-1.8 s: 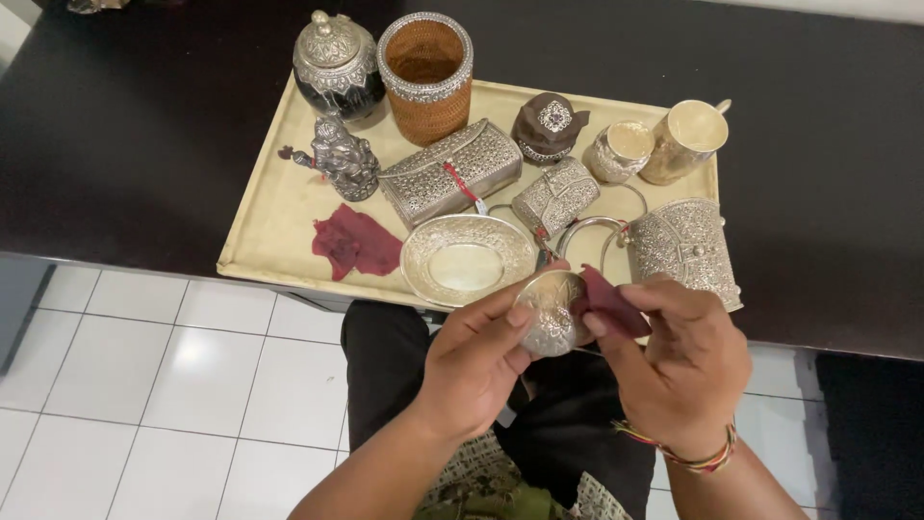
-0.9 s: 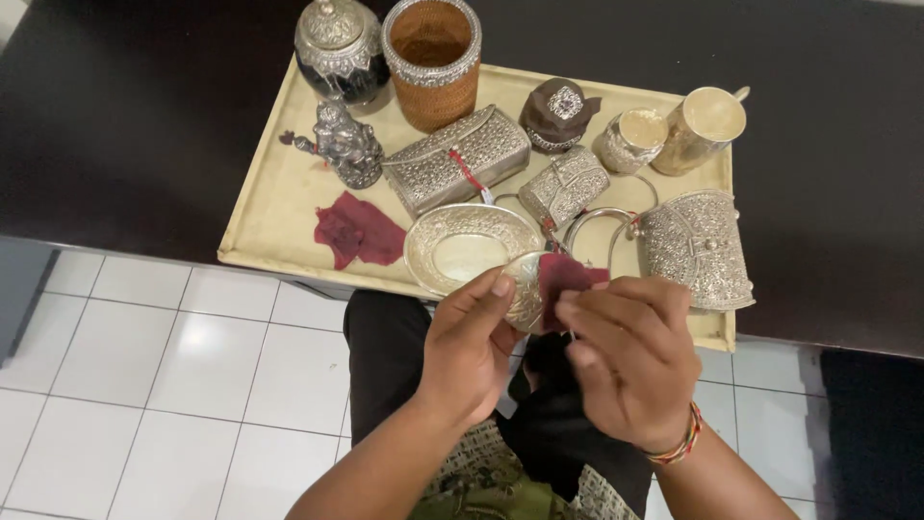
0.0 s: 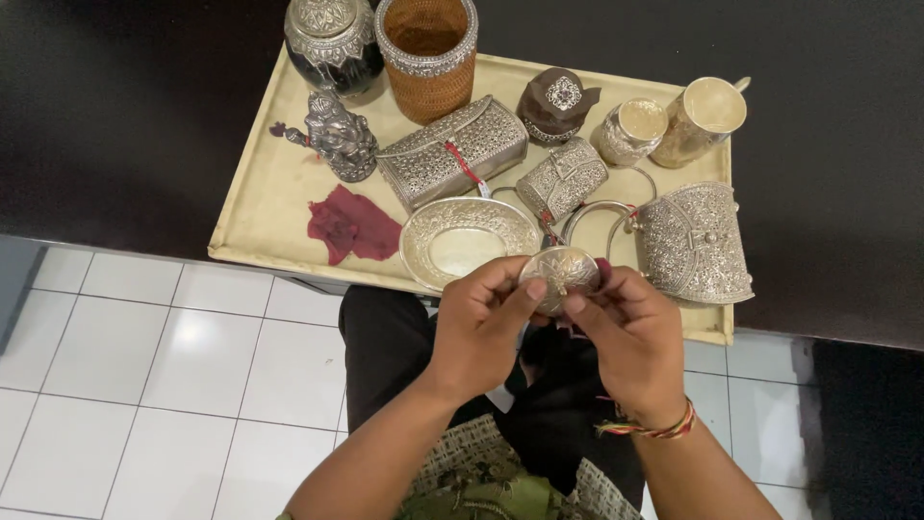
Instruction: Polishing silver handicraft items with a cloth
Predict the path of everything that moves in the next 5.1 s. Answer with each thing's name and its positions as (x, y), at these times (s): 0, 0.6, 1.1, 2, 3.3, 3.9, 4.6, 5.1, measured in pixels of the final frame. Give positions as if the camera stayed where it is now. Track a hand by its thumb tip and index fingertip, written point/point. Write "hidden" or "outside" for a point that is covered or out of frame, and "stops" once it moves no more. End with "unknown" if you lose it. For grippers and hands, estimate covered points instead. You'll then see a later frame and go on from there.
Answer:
round engraved silver lid: (559, 280) (552, 281) (547, 283) (558, 310) (545, 291) (552, 295) (551, 301) (559, 308)
maroon polishing cloth: (602, 272) (589, 291) (579, 278) (569, 270) (574, 285) (583, 285) (580, 291) (581, 307)
left hand: (543, 282)/(549, 266) (533, 283)/(537, 265) (530, 280)/(536, 264) (553, 294)/(565, 282) (533, 289)/(542, 276) (546, 289)/(553, 275) (541, 294)/(549, 282) (550, 296)/(560, 286)
right hand: (571, 302)/(580, 295) (595, 268)/(611, 278) (583, 286)/(615, 275) (581, 275)/(581, 267) (571, 287)/(581, 287) (583, 268)/(580, 301) (588, 270)/(576, 315) (597, 272)/(594, 317)

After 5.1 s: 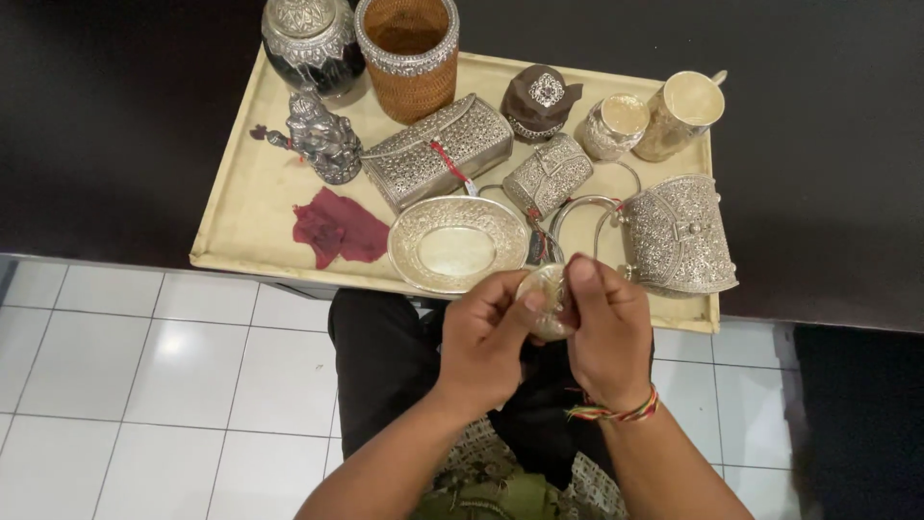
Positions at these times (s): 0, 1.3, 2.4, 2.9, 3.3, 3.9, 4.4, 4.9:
round engraved silver lid: (547, 302) (577, 269) (582, 281) (563, 318) (569, 280) (578, 304) (585, 324) (615, 343)
maroon polishing cloth: (569, 300) (618, 316) (604, 317) (585, 291) (579, 311) (578, 320) (573, 358) (582, 354)
left hand: (538, 290)/(547, 280) (551, 264)/(563, 248) (588, 308)/(582, 244) (569, 275)/(563, 266) (566, 297)/(565, 268) (568, 312)/(562, 312) (565, 348)/(575, 327) (587, 328)/(594, 351)
right hand: (584, 265)/(583, 310) (620, 322)/(628, 318) (645, 273)/(616, 281) (599, 306)/(590, 297) (612, 302)/(605, 300) (590, 334)/(590, 325) (613, 339)/(609, 335) (635, 336)/(628, 334)

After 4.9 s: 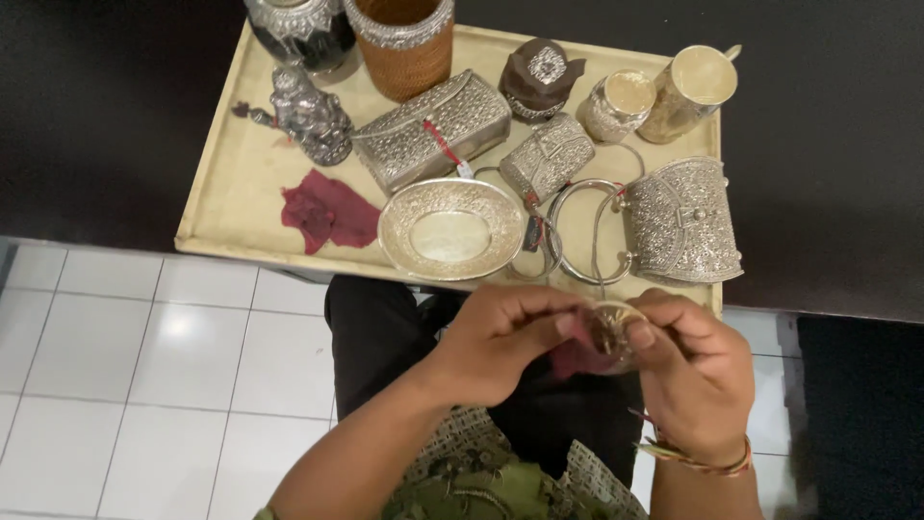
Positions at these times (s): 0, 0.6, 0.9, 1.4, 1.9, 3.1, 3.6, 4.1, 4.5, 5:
round engraved silver lid: (614, 335) (607, 345) (582, 372) (581, 335) (601, 319) (588, 293) (573, 305) (561, 320) (552, 353) (576, 349)
maroon polishing cloth: (577, 348) (574, 362) (580, 357) (542, 364) (574, 347) (549, 299) (530, 298) (531, 305) (535, 309) (551, 331)
left hand: (583, 321)/(591, 344) (577, 347)/(597, 329) (603, 328)/(549, 347) (554, 354)/(569, 316) (569, 309)/(553, 325) (568, 319)/(546, 274) (541, 305)/(548, 265) (535, 315)/(550, 275) (558, 328)/(530, 318) (571, 330)/(572, 317)
right hand: (635, 328)/(628, 326) (631, 334)/(629, 332) (597, 357)/(595, 348) (613, 337)/(615, 325) (603, 333)/(600, 326) (603, 311)/(603, 308) (593, 322)/(595, 322) (577, 326)/(573, 326) (570, 347)/(571, 342) (594, 345)/(593, 346)

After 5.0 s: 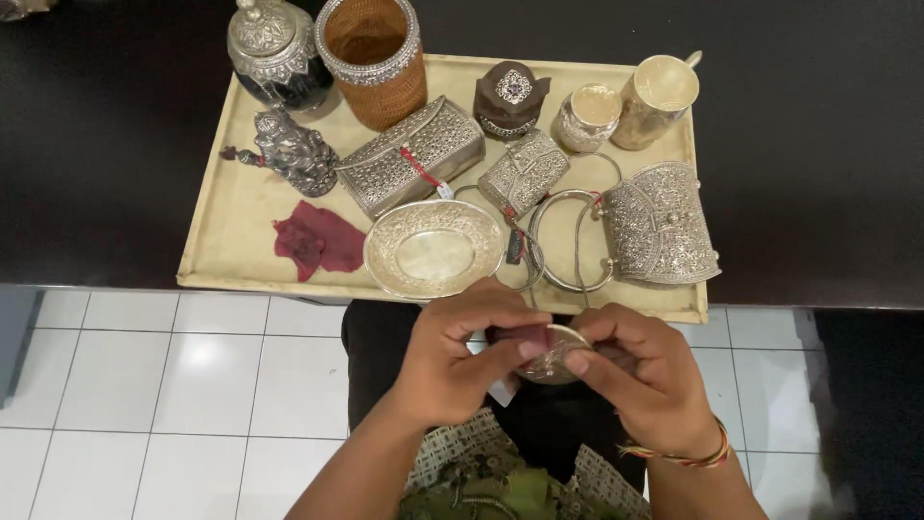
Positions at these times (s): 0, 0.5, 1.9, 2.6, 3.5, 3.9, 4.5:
round engraved silver lid: (556, 357) (554, 361) (557, 346) (560, 365) (549, 350) (555, 360) (541, 340)
maroon polishing cloth: (524, 341) (515, 350) (506, 331) (518, 363) (506, 352) (514, 358) (520, 339)
left hand: (544, 339)/(543, 327) (524, 353)/(535, 350) (545, 346)/(506, 302) (509, 350)/(514, 340) (498, 358)/(490, 340) (508, 363)/(499, 345) (512, 338)/(507, 328)
right hand: (572, 353)/(573, 353) (570, 361)/(569, 359) (570, 343)/(574, 336) (571, 376)/(576, 360) (578, 355)/(579, 331) (585, 358)/(579, 338) (552, 350)/(548, 311)

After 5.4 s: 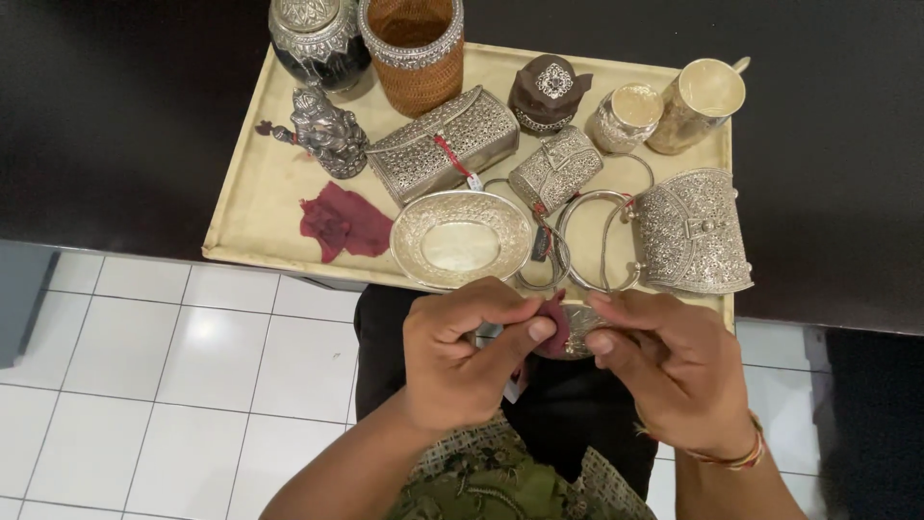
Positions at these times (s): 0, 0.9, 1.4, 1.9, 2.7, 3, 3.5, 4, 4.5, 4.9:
round engraved silver lid: (577, 329) (577, 305) (573, 329) (577, 308) (562, 318) (564, 335) (569, 314) (559, 319) (557, 321) (564, 311)
maroon polishing cloth: (550, 326) (542, 312) (555, 318) (540, 313) (542, 313) (559, 321) (542, 312) (557, 340) (558, 352) (561, 335)
left hand: (545, 324)/(540, 309) (535, 312)/(527, 295) (546, 312)/(542, 300) (533, 312)/(527, 297) (534, 303)/(531, 294) (556, 312)/(548, 307) (536, 325)/(540, 307) (556, 360)/(559, 346) (553, 350)/(563, 345) (543, 330)/(561, 302)
right hand: (603, 342)/(599, 301) (582, 327)/(590, 272) (581, 335)/(558, 282) (593, 325)/(593, 281) (591, 329)/(585, 290) (593, 326)/(572, 287) (588, 325)/(582, 323) (593, 347)/(580, 330) (588, 350)/(575, 348) (585, 339)/(578, 333)

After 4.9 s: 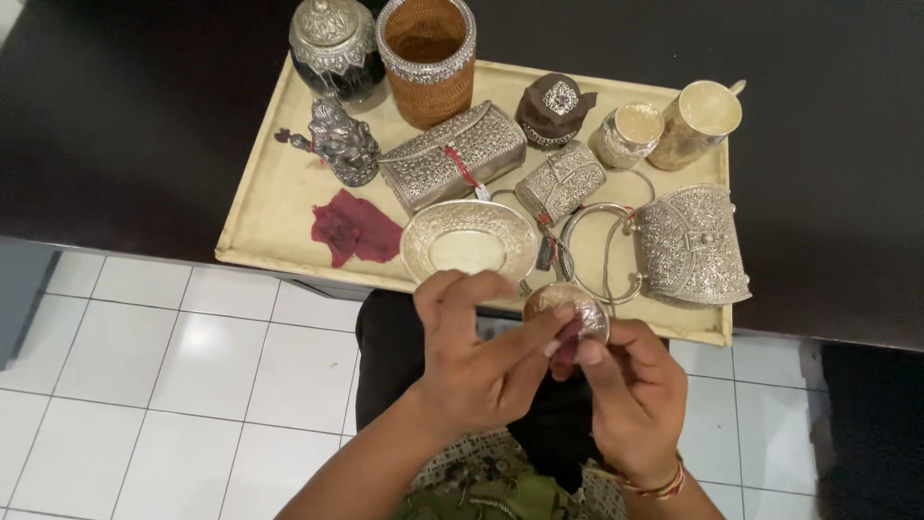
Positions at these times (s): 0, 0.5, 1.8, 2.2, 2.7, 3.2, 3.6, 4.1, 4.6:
round engraved silver lid: (569, 316) (569, 311) (555, 307) (553, 311) (559, 328) (556, 333) (550, 311) (563, 301) (549, 301)
maroon polishing cloth: (567, 337) (564, 328) (560, 328) (546, 329) (539, 334) (548, 345) (541, 327) (565, 339) (568, 393)
left hand: (550, 332)/(568, 305) (550, 338)/(562, 321) (530, 347)/(542, 327) (525, 340)/(542, 319) (540, 339)/(538, 337) (550, 356)/(543, 297) (561, 341)/(511, 349) (536, 317)/(525, 344) (524, 305)/(530, 313)
right hand: (589, 343)/(582, 338) (581, 343)/(573, 342) (570, 339)/(568, 327) (562, 342)/(561, 332) (562, 365)/(559, 352) (582, 358)/(570, 353) (574, 342)/(577, 324) (607, 326)/(613, 322) (607, 366)/(609, 355)

